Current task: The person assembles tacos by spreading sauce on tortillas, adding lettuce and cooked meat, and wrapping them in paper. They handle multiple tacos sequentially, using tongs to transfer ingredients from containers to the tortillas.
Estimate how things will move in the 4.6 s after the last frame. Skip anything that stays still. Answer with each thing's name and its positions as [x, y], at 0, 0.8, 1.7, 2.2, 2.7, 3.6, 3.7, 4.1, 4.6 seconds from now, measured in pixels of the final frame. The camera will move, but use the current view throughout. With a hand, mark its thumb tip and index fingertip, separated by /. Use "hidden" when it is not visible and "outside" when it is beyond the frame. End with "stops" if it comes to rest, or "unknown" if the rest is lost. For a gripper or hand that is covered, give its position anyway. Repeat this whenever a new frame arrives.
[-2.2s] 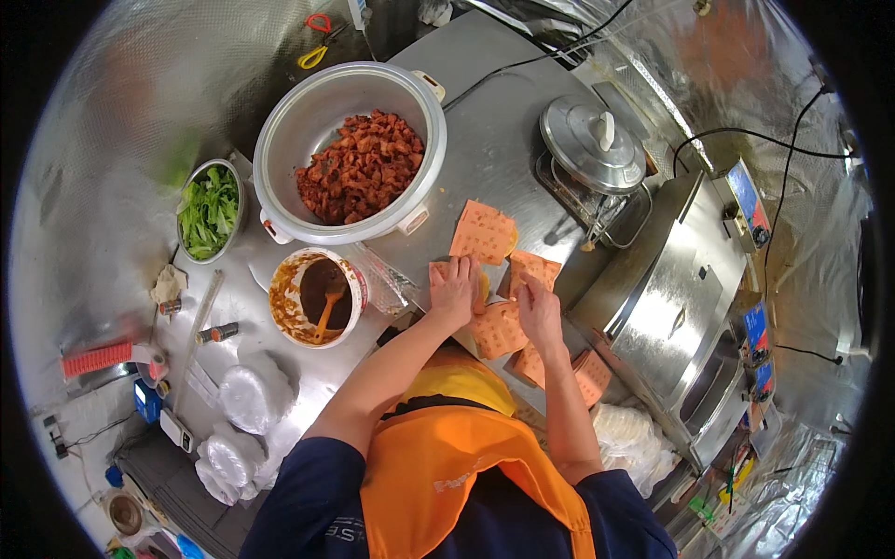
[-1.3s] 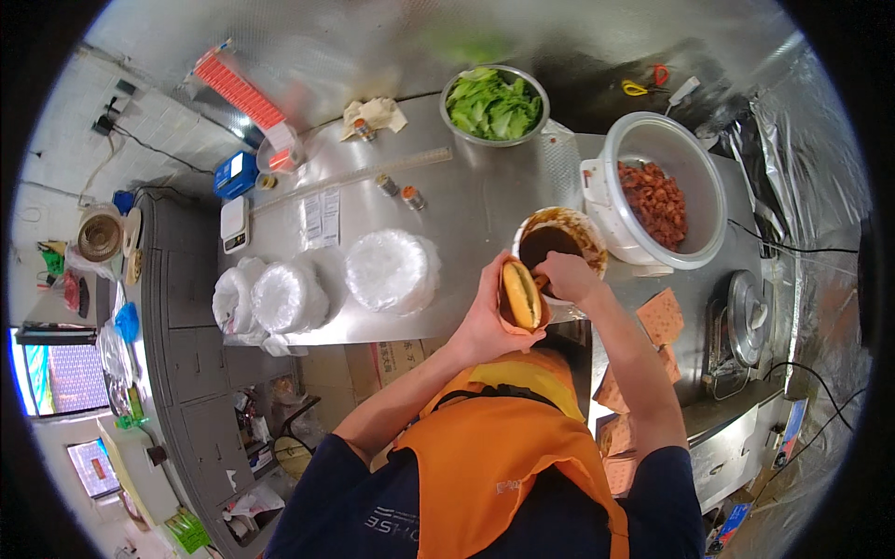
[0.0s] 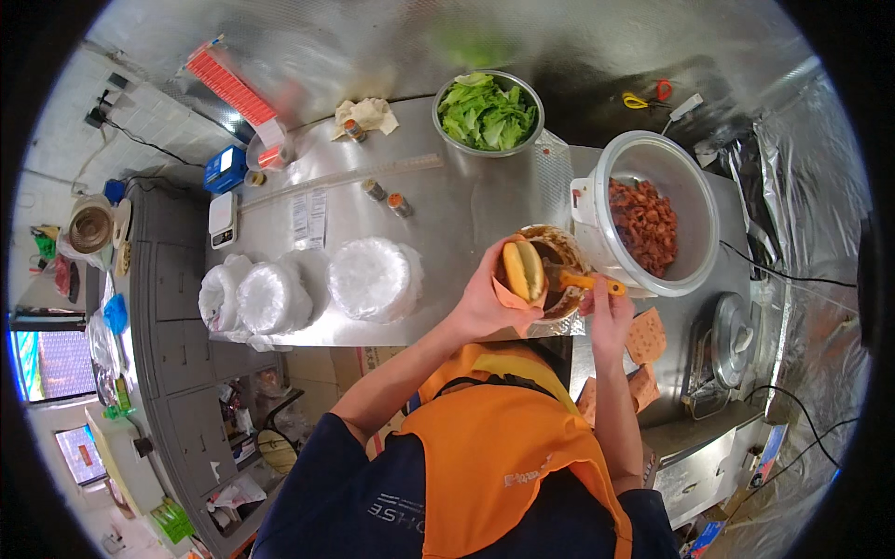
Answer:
bun in orange paper wrapper: [522, 274] [512, 265] [509, 263] [502, 268] [522, 272] [493, 261] [490, 263] [476, 202] [513, 184]
orange sauce brush: [576, 279] [617, 282] [548, 266] [551, 283] stops
metal tongs: [695, 361] [695, 361] [695, 361] [701, 351] [691, 365] [524, 146] [516, 155] [533, 154] [571, 250]
green lettuce leaf: hidden hidden hidden hidden hidden hidden hidden [495, 110] [537, 148]
left hand: [536, 311]/[517, 239] [520, 292]/[507, 229] [522, 291]/[504, 230] [521, 309]/[498, 233] [533, 314]/[517, 229] [517, 300]/[476, 215] [510, 299]/[471, 215] [503, 232]/[464, 177] [532, 200]/[500, 138]
right hand: [599, 277]/[590, 276] [659, 294]/[645, 284] [582, 261]/[579, 263] [697, 366]/[701, 369] [688, 404]/[688, 407] [529, 167]/[534, 185] [520, 169]/[525, 184] [551, 200]/[552, 207] [591, 319]/[592, 309]

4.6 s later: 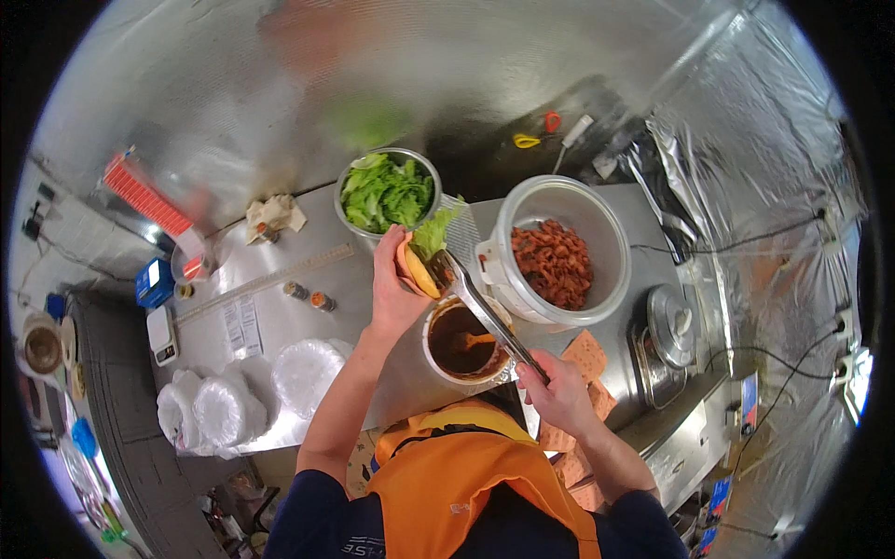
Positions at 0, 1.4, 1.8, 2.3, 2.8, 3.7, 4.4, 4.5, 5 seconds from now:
bun in orange paper wrapper: [420, 268] [483, 295] [479, 294] [479, 295] [489, 302] [492, 302] [494, 298] [488, 296] [494, 292]
metal tongs: [487, 316] [554, 249] [563, 240] [572, 269] [575, 249] [562, 251] [560, 260] [575, 244] [574, 275]
green lettuce leaf: [435, 231] [486, 260] [482, 257] [481, 259] [496, 265] [496, 266] [497, 261] [491, 260] [497, 253]
left hand: [441, 277]/[399, 229] [509, 320]/[470, 257] [506, 321]/[467, 259] [506, 322]/[468, 259] [514, 332]/[477, 264] [518, 329]/[479, 266] [517, 326]/[480, 261] [516, 324]/[478, 260] [520, 321]/[485, 257]
right hand: [521, 372]/[520, 362] [570, 271]/[585, 268] [581, 263]/[594, 262] [594, 280]/[602, 268] [585, 263]/[600, 282] [568, 275]/[579, 277] [581, 283]/[588, 283] [586, 263]/[597, 266] [604, 286]/[604, 277]

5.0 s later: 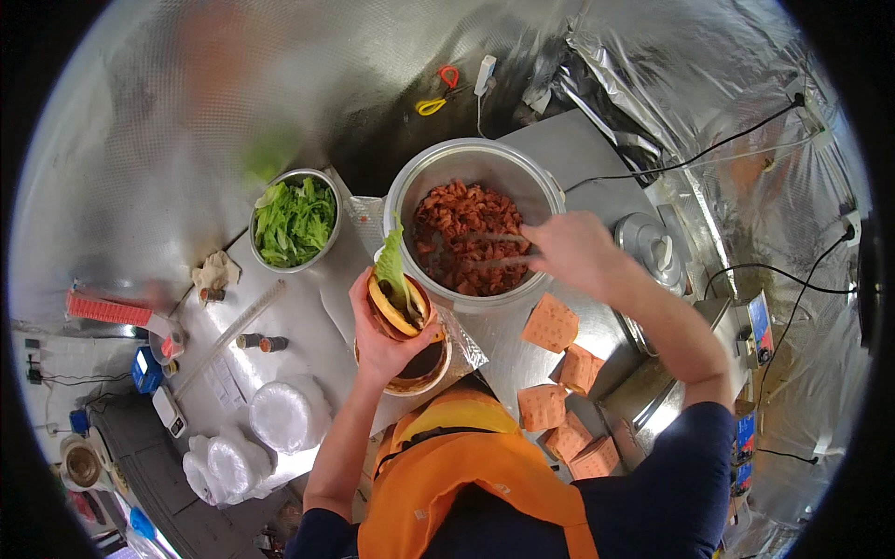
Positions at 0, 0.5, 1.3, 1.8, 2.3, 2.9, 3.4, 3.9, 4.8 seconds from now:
bun in orange paper wrapper: [399, 305] [407, 302] [398, 300] [404, 301] [397, 301] [401, 301] [421, 258] [453, 238] [469, 224]
metal tongs: [499, 250] [482, 242] [477, 226] [474, 216] [502, 219] [467, 252] [536, 260] [581, 266] [554, 243]
green lettuce leaf: [390, 261] [403, 260] [390, 259] [399, 258] [391, 261] [392, 259] [419, 219] [456, 200] [471, 176]
portion of cooked meat pieces: hidden hidden hidden hidden hidden hidden hidden [530, 232] [492, 217]
left hand: [437, 326]/[378, 269] [440, 325]/[384, 265] [436, 322]/[378, 264] [438, 325]/[380, 265] [434, 324]/[376, 264] [436, 321]/[376, 263] [455, 286]/[373, 218] [481, 266]/[411, 192] [493, 242]/[465, 186]
right hand: [539, 254]/[538, 243] [504, 262]/[520, 251] [526, 259]/[528, 251] [498, 234]/[504, 224] [528, 237]/[541, 227] [490, 263]/[514, 256] [555, 286]/[577, 280] [600, 291]/[623, 292] [587, 283]/[615, 287]

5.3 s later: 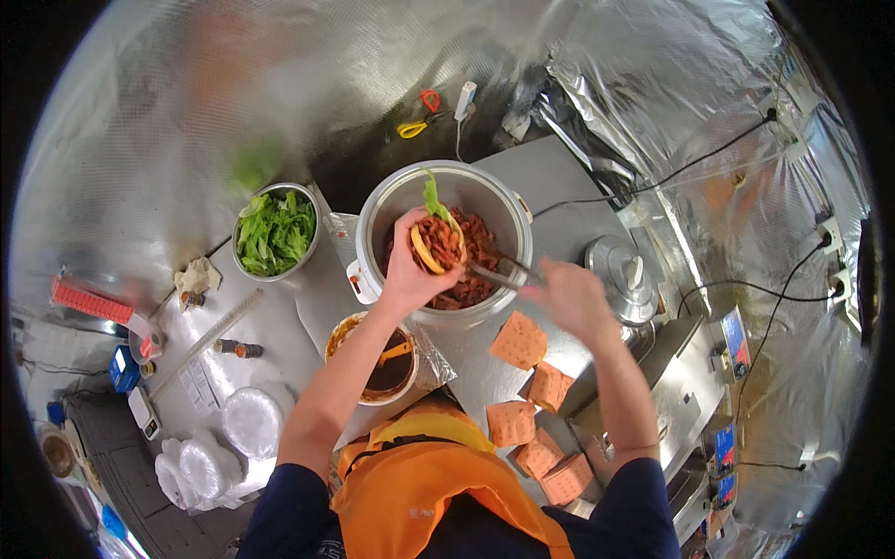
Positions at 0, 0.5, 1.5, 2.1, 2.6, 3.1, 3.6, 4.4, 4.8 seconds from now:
bun in orange paper wrapper: [438, 243] [298, 343] [123, 446] [125, 440] [123, 431] [133, 447] [128, 409] [140, 409] [140, 410]
metal tongs: [505, 271] [451, 283] stops
green lettuce leaf: [432, 196] [330, 280] [131, 420] [140, 413] [137, 397] [143, 416] [143, 376] [156, 381] [157, 383]
portion of cooked meat pieces: [442, 242] [334, 312] [143, 430] [151, 426] [148, 412] hidden hidden hidden [165, 396]
left hand: [461, 269]/[427, 215] [387, 341]/[307, 286] [164, 439]/[144, 424] [173, 436]/[165, 415] [158, 439]/[156, 430] [141, 442]/[149, 437] [132, 432]/[133, 428] [148, 439]/[147, 434] [136, 424]/[129, 412]
right hand: [519, 290]/[538, 265] [335, 336]/[331, 312] [147, 444]/[128, 407] [149, 436]/[140, 403] [140, 422]/[143, 389] [142, 441]/[148, 423] [143, 393]/[148, 388] [153, 392]/[164, 385] [164, 389]/[171, 384]

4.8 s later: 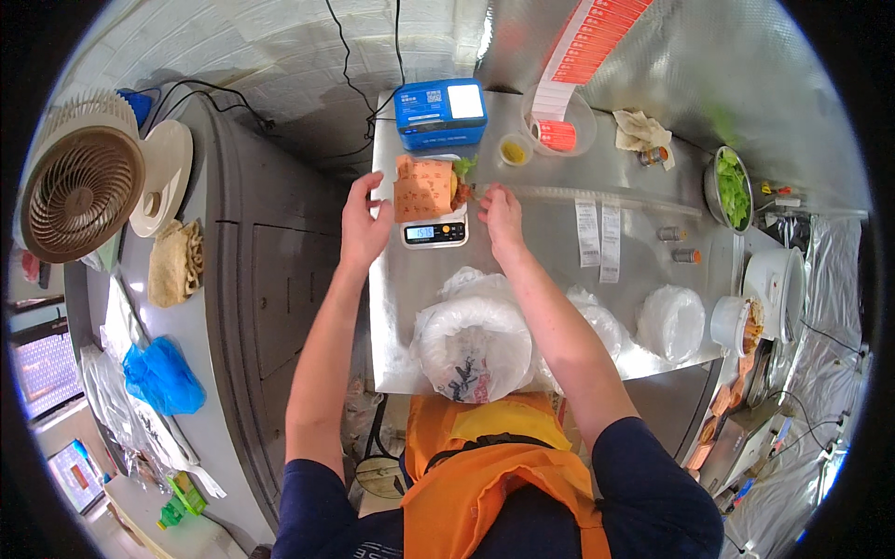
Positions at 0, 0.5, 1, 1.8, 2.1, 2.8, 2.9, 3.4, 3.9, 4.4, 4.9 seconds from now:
bun in orange paper wrapper: [427, 189] [436, 188] [436, 187] [691, 315] [678, 316] stops
metal tongs: hidden hidden hidden [796, 328] [796, 328] [779, 305] [780, 307] [725, 354] [725, 360] stops
green lettuce leaf: [463, 168] [462, 167] [462, 167] [686, 273] [675, 287] [676, 283] [676, 285] [681, 284] stops
portion of cooked meat pieces: [463, 193] [463, 192] [461, 194] [675, 305] [667, 311] [668, 309] [667, 309] [673, 304] stops
left hand: [388, 203]/[381, 175] [433, 216]/[434, 147] [427, 224]/[446, 151] [678, 329]/[686, 276] [675, 322]/[687, 295] [672, 330]/[677, 286] [670, 332]/[674, 286] [670, 332]/[676, 289] [675, 329]/[679, 287] [674, 328]/[680, 286] [672, 328]/[671, 285]
right hand: [492, 189]/[487, 186] [490, 200]/[490, 186] [471, 204]/[467, 196] [684, 332]/[716, 301] [669, 327]/[686, 305] [777, 319]/[783, 320] [781, 322]/[784, 324] [722, 380]/[726, 370] [723, 387]/[728, 378] [727, 388]/[729, 379] [733, 387]/[734, 378]

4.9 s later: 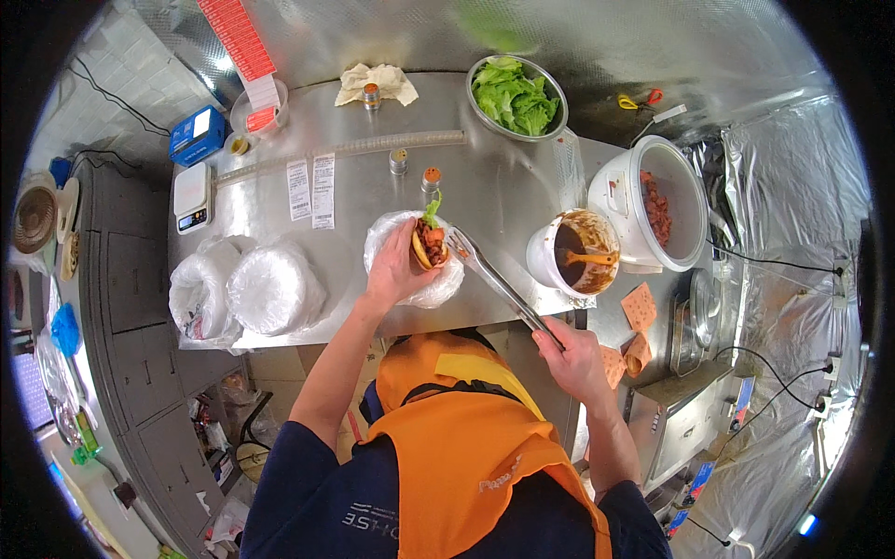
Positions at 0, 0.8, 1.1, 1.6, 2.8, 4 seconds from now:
bun in orange paper wrapper: [639, 307] [639, 307] [642, 306] [656, 331] [535, 269] [554, 247]
orange sauce brush: [587, 257] [587, 257] [587, 257] [587, 257] [592, 254] [608, 248]
metal tongs: [505, 289] [685, 233] [679, 242] stops
left hand: [439, 270]/[411, 217] [558, 338]/[572, 309] [624, 329]/[644, 316] [630, 346]/[654, 311] [540, 301]/[527, 238] [546, 276]/[548, 214]
right hand: [535, 337]/[539, 323] [690, 258]/[688, 267] [694, 293]/[698, 289] [663, 341]/[658, 335] [606, 250]/[594, 256] [615, 247]/[615, 247]

